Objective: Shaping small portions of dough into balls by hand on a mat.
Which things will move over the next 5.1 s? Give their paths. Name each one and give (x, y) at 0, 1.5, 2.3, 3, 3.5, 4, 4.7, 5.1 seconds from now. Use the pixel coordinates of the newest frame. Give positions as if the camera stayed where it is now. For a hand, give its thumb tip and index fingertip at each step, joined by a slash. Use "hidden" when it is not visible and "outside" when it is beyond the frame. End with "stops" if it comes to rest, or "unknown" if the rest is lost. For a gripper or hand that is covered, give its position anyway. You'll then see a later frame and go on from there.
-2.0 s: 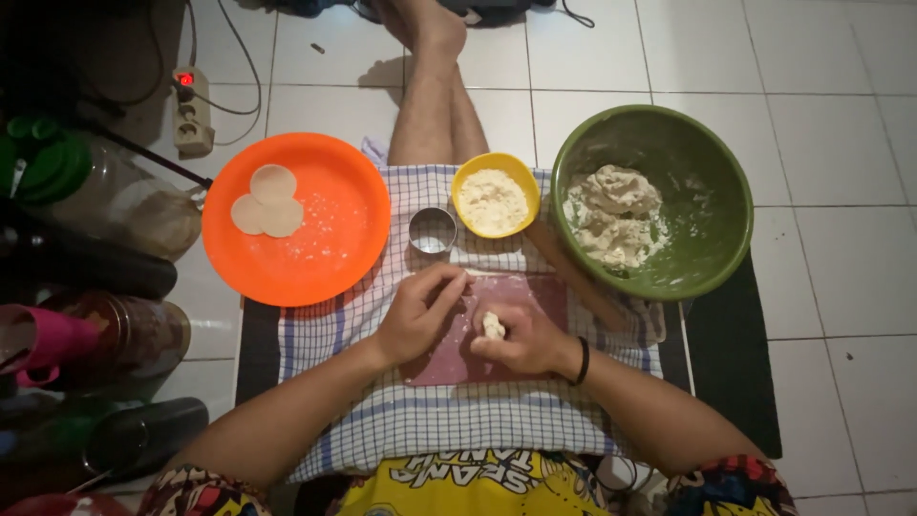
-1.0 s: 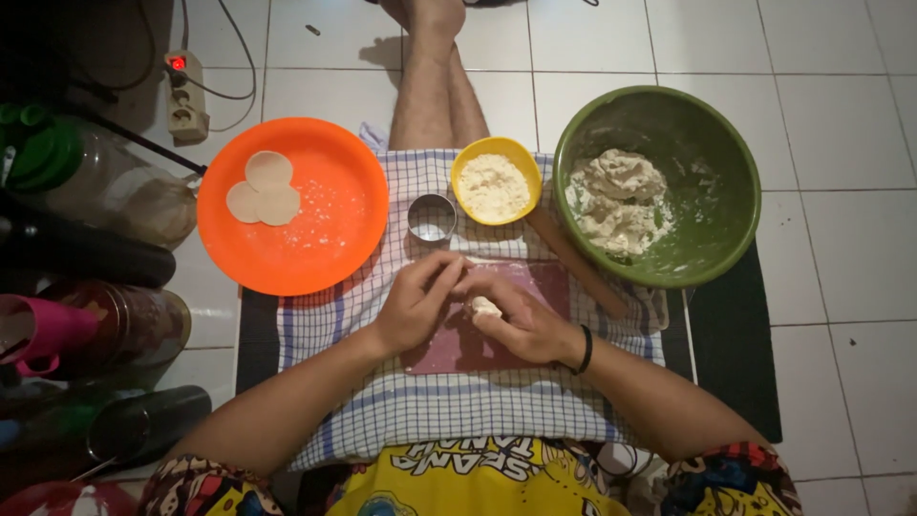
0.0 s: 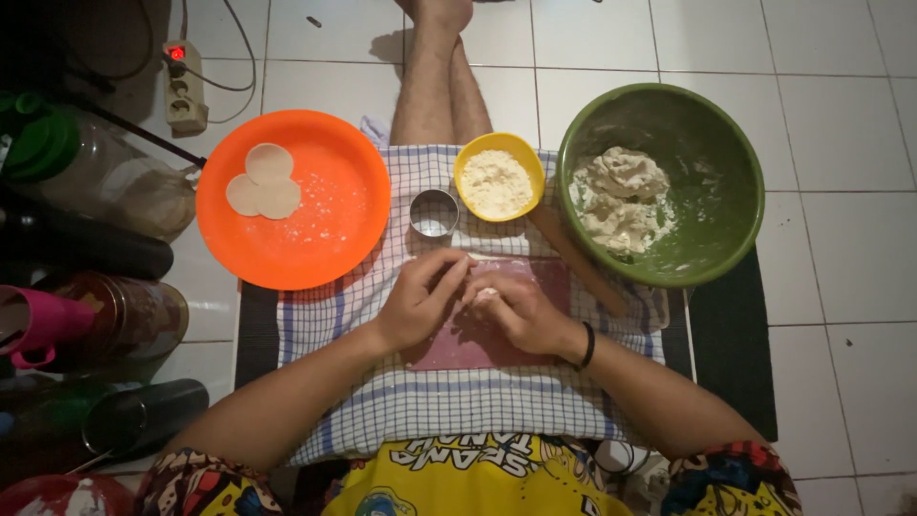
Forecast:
small piece of dough: (486, 297) (477, 292) (477, 295) (469, 271) (467, 291) (468, 291) hidden hidden
round metal cutter: (434, 214) (414, 177) (417, 175) (432, 178) (414, 184) stops
small yellow bowl of flour: (499, 176) (499, 176) (499, 176) (499, 176) (499, 173) (492, 189) stops
left hand: (462, 265)/(476, 265) (438, 240)/(397, 183) (404, 219)/(406, 208) (426, 191)/(422, 164) (469, 213)/(465, 200) (469, 209)/(462, 214) (470, 288)/(470, 281) (472, 286)/(470, 284)
right hand: (480, 293)/(462, 297) (474, 295)/(453, 286) (469, 298)/(455, 288) (474, 277)/(453, 245) (465, 299)/(452, 281) (471, 297)/(456, 281) (488, 245)/(482, 211) (479, 206)/(470, 200)

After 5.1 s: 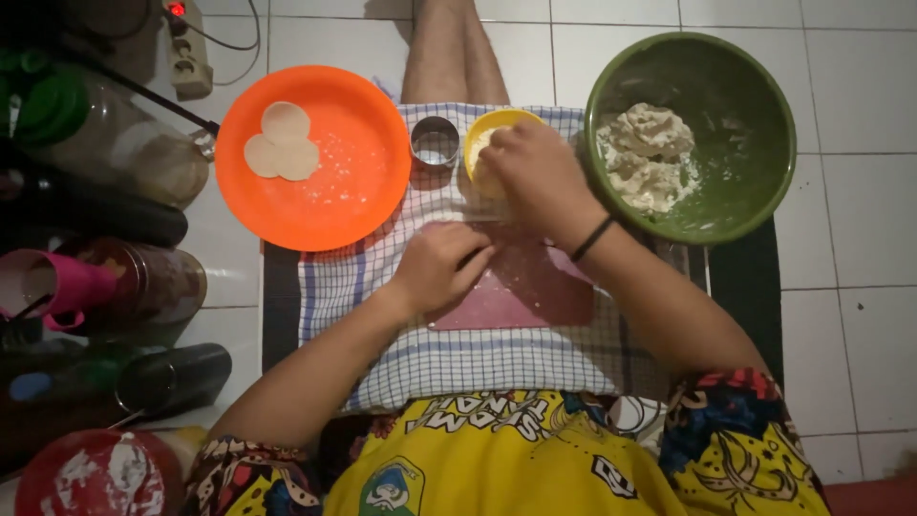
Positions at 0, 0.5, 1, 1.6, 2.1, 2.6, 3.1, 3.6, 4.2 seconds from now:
small piece of dough: hidden (514, 138) (515, 142) (515, 249) (501, 266) (493, 258) (499, 255) (506, 256) (495, 269)
left hand: (491, 250)/(489, 248) (489, 250)/(488, 246) (490, 250)/(488, 249) (483, 239)/(482, 232) stops
right hand: (498, 168)/(489, 161) (503, 145)/(503, 118) (493, 153)/(499, 131) (521, 258)/(501, 239) (491, 264)/(483, 262) (489, 293)/(477, 246) (490, 277)/(480, 242) (493, 269)/(480, 249) (494, 266)/(478, 266)

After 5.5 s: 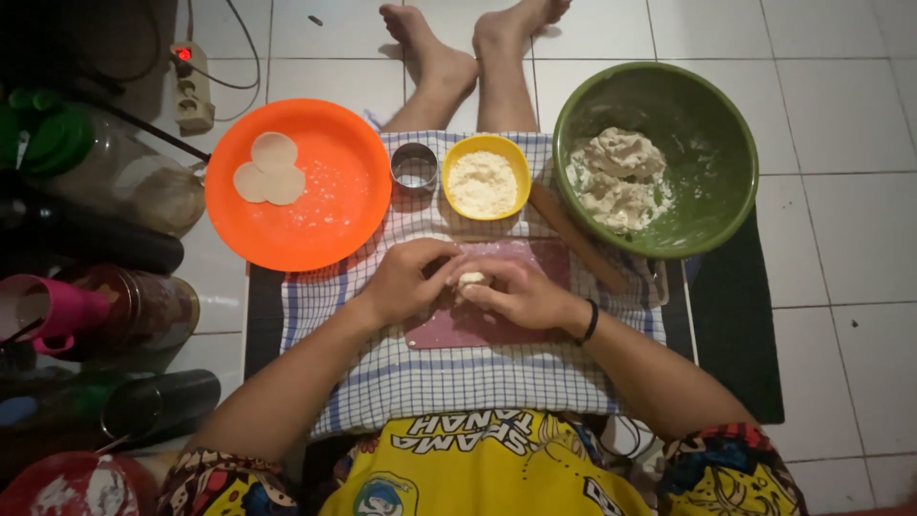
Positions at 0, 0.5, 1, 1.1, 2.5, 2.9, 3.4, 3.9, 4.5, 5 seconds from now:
small piece of dough: (471, 280) (472, 283) (478, 272) (486, 279) (487, 274) (488, 265) (478, 271) (476, 266) (473, 278) (480, 279)
left hand: (458, 264)/(463, 254) (459, 263)/(462, 254) (462, 265)/(462, 254) (459, 263)/(461, 254) (459, 262)/(459, 256) (459, 250)/(463, 246) (452, 246)/(456, 247) (453, 253)/(457, 250) stops
right hand: (464, 295)/(449, 285) (472, 294)/(451, 277) (465, 281)/(450, 275) (469, 290)/(460, 284) (481, 277)/(514, 314) (472, 281)/(453, 258) (464, 295)/(454, 252) (467, 280)/(451, 257) (467, 286)/(456, 278) (481, 282)/(515, 311)

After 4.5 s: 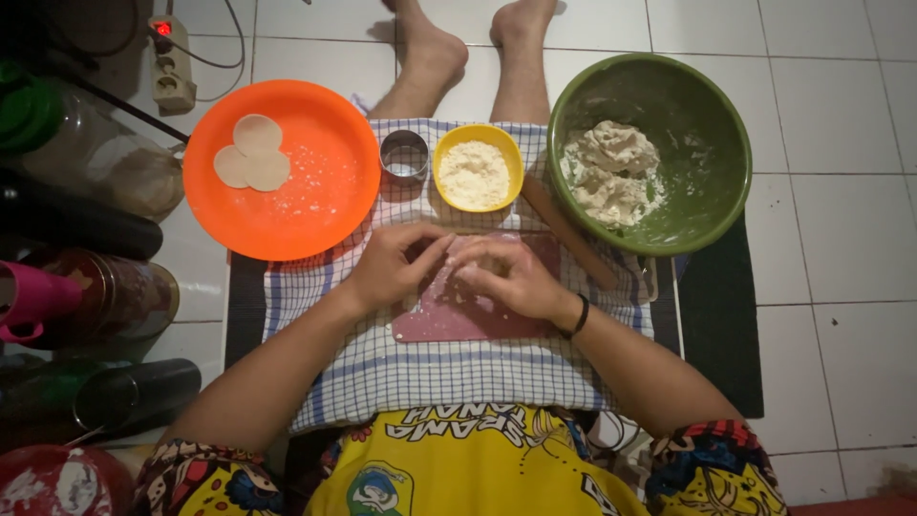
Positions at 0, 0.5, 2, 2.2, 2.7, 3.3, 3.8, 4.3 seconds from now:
small piece of dough: (468, 268) (476, 269) (468, 284) (467, 281) (458, 283) (482, 270) (480, 283) (474, 272)
right hand: (463, 276)/(451, 268) (477, 272)/(510, 302) (462, 283)/(463, 303) (464, 278)/(476, 307) (453, 296)/(440, 266) (469, 270)/(450, 267) (462, 284)/(469, 298) (468, 277)/(448, 259)

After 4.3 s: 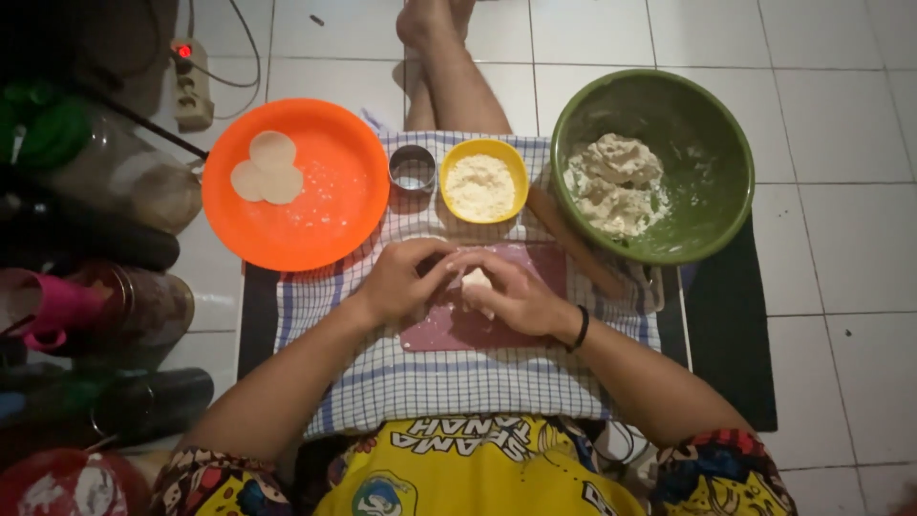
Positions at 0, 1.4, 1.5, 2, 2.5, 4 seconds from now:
right hand: (471, 287)/(452, 269) (459, 310)/(461, 294) (463, 304)/(467, 295) (476, 285)/(470, 304) (463, 305)/(465, 297) (460, 309)/(470, 296)

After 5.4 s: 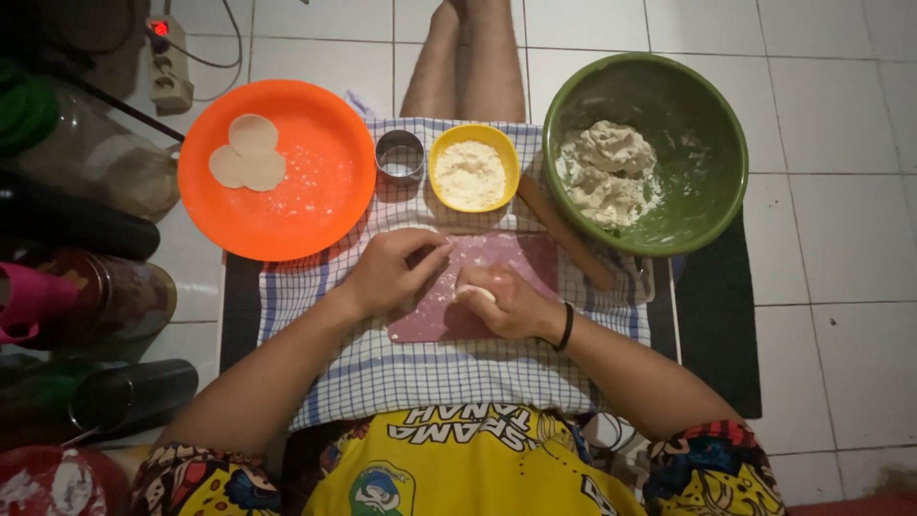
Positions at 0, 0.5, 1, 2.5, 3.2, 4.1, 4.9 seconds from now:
small piece of dough: (477, 294) (470, 277) (474, 296) (474, 297) (465, 278) (467, 284) (465, 275)
right hand: (457, 291)/(462, 303) (449, 291)/(439, 256) (457, 296)/(461, 306) (452, 305)/(460, 304) (464, 287)/(449, 280) stops

